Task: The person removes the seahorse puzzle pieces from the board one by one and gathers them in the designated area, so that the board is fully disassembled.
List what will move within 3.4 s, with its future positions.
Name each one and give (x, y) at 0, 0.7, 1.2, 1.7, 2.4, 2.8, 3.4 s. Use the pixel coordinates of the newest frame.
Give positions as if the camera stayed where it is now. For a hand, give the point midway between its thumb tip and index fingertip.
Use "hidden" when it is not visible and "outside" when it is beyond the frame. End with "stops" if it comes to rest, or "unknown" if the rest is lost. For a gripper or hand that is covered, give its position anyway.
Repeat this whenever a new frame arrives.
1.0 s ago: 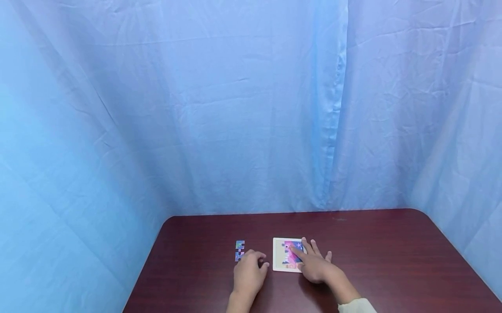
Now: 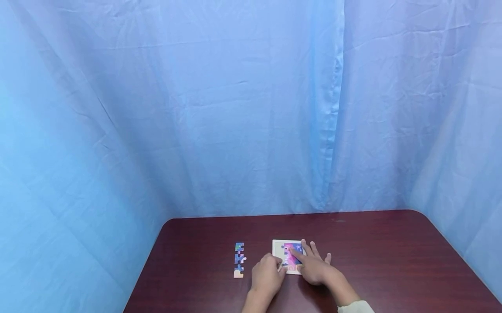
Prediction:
light pink and peach puzzle piece (seahorse tail): (291, 269) (291, 268) (291, 267) (289, 266) (284, 265) (277, 266) (264, 267)
left hand: (287, 263) (288, 266) (289, 265) (288, 267) (282, 264) (276, 263) (265, 262)

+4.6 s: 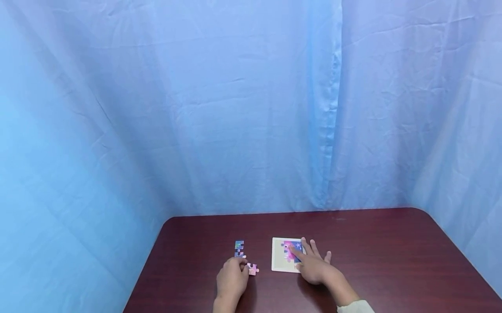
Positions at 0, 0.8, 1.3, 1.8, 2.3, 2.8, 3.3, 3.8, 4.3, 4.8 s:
left hand: (251, 263) (250, 264) (255, 261) (275, 260) (288, 258) stops

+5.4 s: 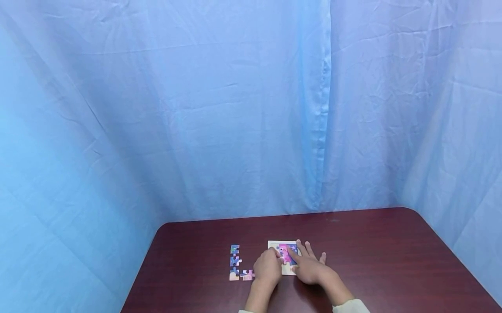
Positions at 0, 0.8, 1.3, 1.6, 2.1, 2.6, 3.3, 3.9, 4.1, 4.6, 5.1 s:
bright pink puzzle piece (seahorse body): (285, 259) (286, 258) (284, 256) (283, 256) (279, 256) (273, 255) (258, 255) (249, 256) (247, 258) stops
left hand: (284, 256) (285, 255) (284, 257) (283, 257) (278, 256) (274, 251) (260, 253) (251, 253) (249, 253) stops

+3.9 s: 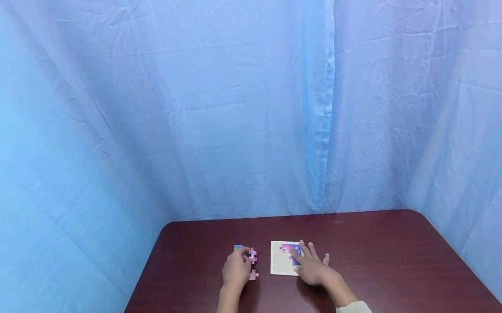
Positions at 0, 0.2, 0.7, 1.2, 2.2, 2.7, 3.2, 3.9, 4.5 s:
left hand: (254, 252) (252, 253) (251, 253) (250, 253) (250, 255) (261, 254) (281, 259) (288, 252) (289, 251)

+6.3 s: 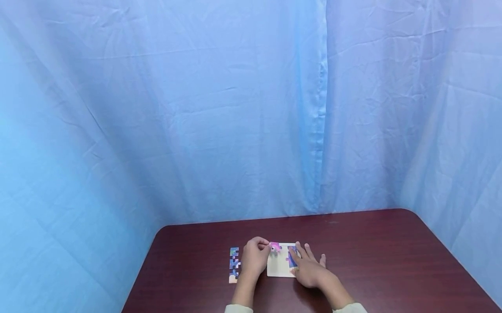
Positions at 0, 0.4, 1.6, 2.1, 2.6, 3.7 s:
pink and purple puzzle piece (seahorse head): (275, 247) (265, 243) (244, 251) stops
left hand: (273, 243) (264, 240) (244, 247) (243, 246) (244, 245) (292, 268)

